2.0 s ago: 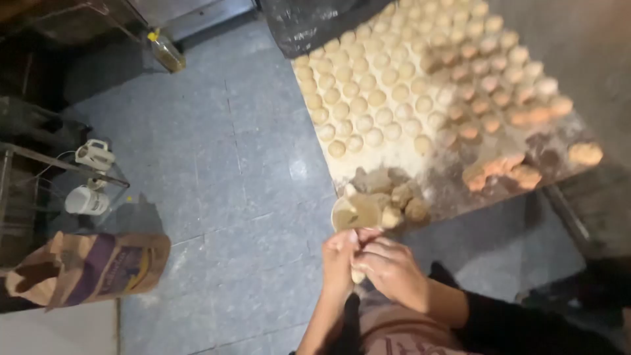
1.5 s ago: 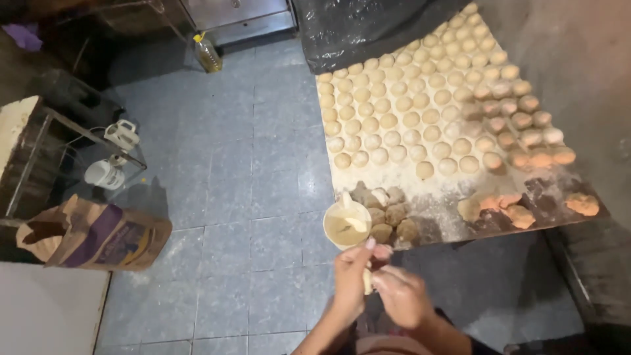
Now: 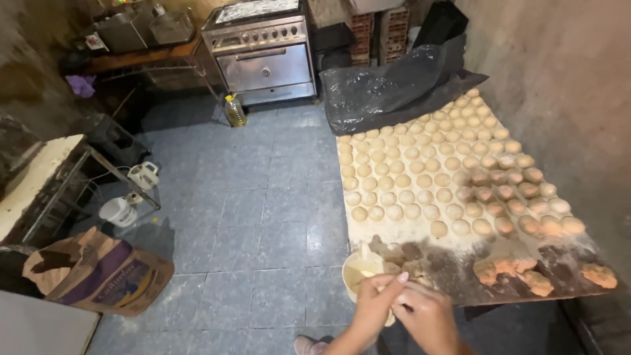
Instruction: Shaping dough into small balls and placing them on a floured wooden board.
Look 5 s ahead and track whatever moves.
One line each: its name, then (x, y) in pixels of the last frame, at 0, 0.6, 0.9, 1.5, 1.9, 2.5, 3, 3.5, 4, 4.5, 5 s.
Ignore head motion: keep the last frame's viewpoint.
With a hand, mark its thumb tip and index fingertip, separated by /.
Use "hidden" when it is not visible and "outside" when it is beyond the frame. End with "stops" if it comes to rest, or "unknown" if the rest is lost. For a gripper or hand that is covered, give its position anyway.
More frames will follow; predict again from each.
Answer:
pale dough ball: (390, 314) (384, 318) (366, 294) (383, 310) hidden hidden hidden hidden (394, 243) (420, 228) (412, 237)
left hand: (403, 279)/(410, 288) (395, 291)/(399, 278) (382, 284)/(389, 287) (353, 283)/(384, 265) (324, 253)/(402, 239) (327, 238)/(391, 226) (335, 243)/(400, 248) (338, 246)/(395, 246) (350, 243)/(329, 219) (285, 280)/(282, 270) (285, 283)/(285, 273)
right hand: (396, 299)/(398, 294) (387, 308)/(395, 300) (382, 307)/(382, 306) (387, 312)/(377, 284) (364, 341)/(358, 305) (339, 336)/(344, 307) (338, 334)/(345, 299) (344, 328)/(349, 300) (386, 260)/(385, 246) (421, 245)/(427, 226) (445, 240)/(449, 237)

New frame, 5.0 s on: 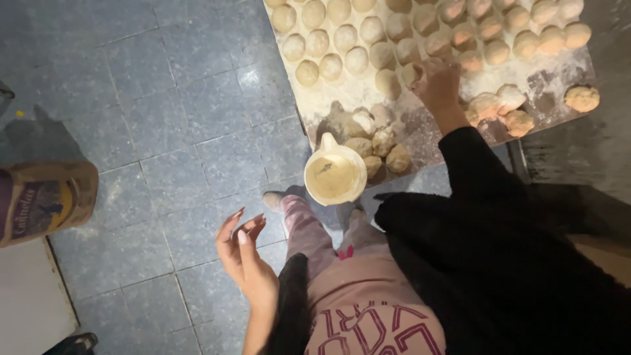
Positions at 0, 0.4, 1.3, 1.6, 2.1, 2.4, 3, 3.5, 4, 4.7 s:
pale dough ball: (364, 120) (360, 115) (368, 242) (344, 237) (295, 223) (285, 241) hidden hidden hidden (210, 239)
left hand: (241, 233)/(236, 218) (256, 231)/(248, 216) (370, 266)/(385, 214) (347, 243)/(349, 208) (296, 205)/(307, 192) (269, 223)/(242, 198) (231, 197)/(245, 190) (223, 208)/(241, 203) (235, 208)/(247, 202) (145, 190)/(176, 174)
right hand: (415, 72)/(419, 66) (359, 126)/(349, 117) (384, 246)/(399, 232) (361, 246)/(362, 242) (300, 254)/(295, 251) (292, 236)/(293, 226) (244, 244)/(236, 237) (230, 251)/(220, 250) (240, 246)/(224, 245) (216, 244)/(210, 244)

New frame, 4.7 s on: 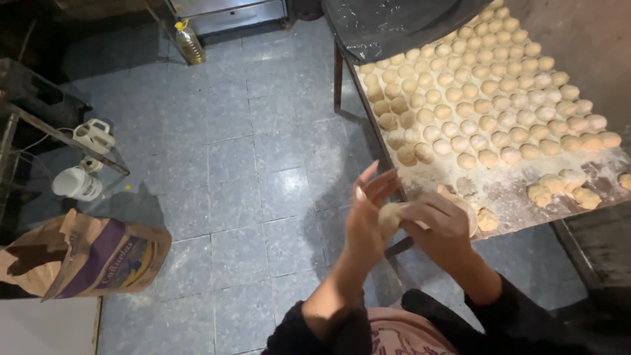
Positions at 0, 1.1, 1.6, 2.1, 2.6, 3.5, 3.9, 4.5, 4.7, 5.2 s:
pale dough ball: (390, 218) (427, 232) (496, 209) (517, 197) (462, 162) (474, 172) stops
pale dough ball: hidden hidden hidden (477, 218) (477, 218) (487, 186) (429, 197) (465, 212) (429, 209) (430, 201)
left hand: (360, 170)/(378, 165) (374, 171)/(451, 160) (426, 155)/(504, 146) (480, 182)/(453, 144) (364, 226)/(345, 215) (391, 214)/(392, 208) (443, 191)/(443, 182) (475, 184)/(478, 158) (419, 182)/(425, 185) (439, 183)/(440, 177)
right hand: (402, 218)/(404, 212) (359, 287)/(363, 260) (427, 257)/(427, 233) (471, 207)/(463, 188) (455, 176)/(456, 150) (492, 183)/(496, 177) (441, 204)/(441, 203) (461, 201)/(472, 186) (448, 208)/(457, 208) (449, 211)/(453, 204)

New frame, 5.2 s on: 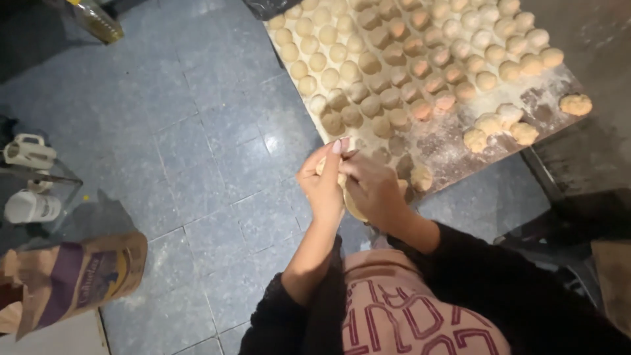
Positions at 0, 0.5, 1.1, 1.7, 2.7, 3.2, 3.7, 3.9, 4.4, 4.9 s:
pale dough ball: (330, 170) (331, 168) (338, 165) hidden hidden hidden hidden (329, 181) (354, 132) (358, 132)
left hand: (337, 149)/(341, 141) (324, 141)/(332, 138) (344, 155)/(350, 140) (313, 161)/(342, 145) (326, 162)/(399, 148) (333, 165)/(401, 134) (310, 159)/(378, 134) (302, 167)/(284, 125) (254, 214)/(252, 206) (249, 223)/(250, 217)
right hand: (348, 176)/(349, 170) (338, 170)/(343, 168) (346, 166)/(350, 169) (317, 238)/(309, 186) (328, 232)/(326, 211) (315, 267)/(317, 239) (281, 263)/(275, 238) (314, 192)/(312, 161) (359, 144)/(355, 111) (358, 143)/(368, 125)

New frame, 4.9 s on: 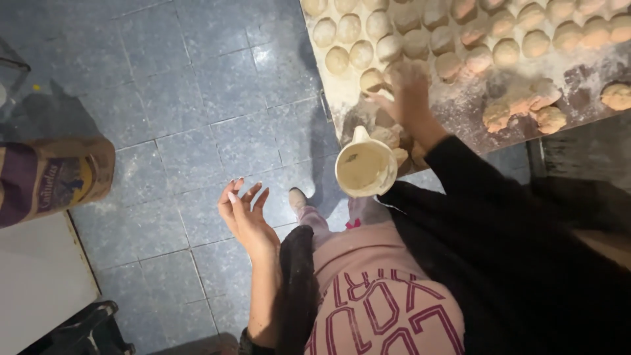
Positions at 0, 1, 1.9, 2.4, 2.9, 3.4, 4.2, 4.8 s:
pale dough ball: (372, 82) (371, 102) stops
pale dough ball: (386, 136) (317, 200) (300, 230) (307, 230) (302, 216) (290, 226) hidden hidden
left hand: (231, 197)/(232, 184) (289, 189)/(309, 105) (261, 230)/(297, 149) (271, 229)/(298, 155) (278, 180)/(282, 125) (237, 185)/(257, 136) (220, 166)/(322, 135) (301, 133)/(383, 122)
right hand: (370, 96)/(386, 75) (320, 192)/(327, 173) (301, 202)/(315, 186) (312, 200)/(320, 178) (304, 194)/(314, 177) (303, 197)/(298, 193) (283, 285)/(274, 231) (270, 283)/(272, 249)

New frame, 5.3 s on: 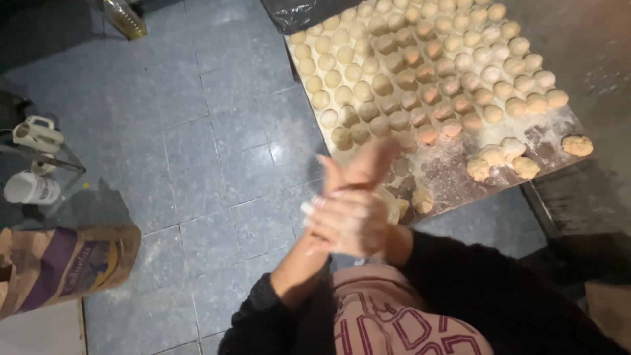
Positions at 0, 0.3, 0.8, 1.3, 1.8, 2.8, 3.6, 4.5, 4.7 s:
pale dough ball: hidden hidden (329, 185) (342, 141) (351, 155) stops
rough dough lump: (401, 207) (401, 207) (401, 207) (401, 207) (401, 207) (338, 217) (310, 224) (307, 223) (309, 219)
rough dough lump: (478, 169) (478, 169) (478, 169) (478, 169) (478, 169) (472, 176) (426, 205) stops
rough dough lump: (494, 156) (494, 156) (494, 156) (494, 156) (494, 156) hidden (467, 174) (445, 205) (445, 205)
floury dough lump: (513, 149) (513, 149) (513, 149) (513, 149) (513, 149) (513, 149) hidden (469, 188) (460, 193)
left hand: (330, 178)/(395, 168) (328, 158)/(362, 169) (303, 189)/(271, 154) (236, 234)/(218, 224) (245, 227)/(235, 217) (364, 205)/(359, 187) (340, 203)/(328, 190) (340, 206)/(328, 190) (342, 202)/(331, 185)
right hand: (306, 251)/(307, 221) (316, 243)/(314, 222) (325, 191)/(322, 166) (353, 155)/(351, 133) (373, 142)/(375, 133) (473, 183)/(472, 168) (465, 176)/(467, 165) (477, 187)/(474, 190) (475, 199)/(474, 189)

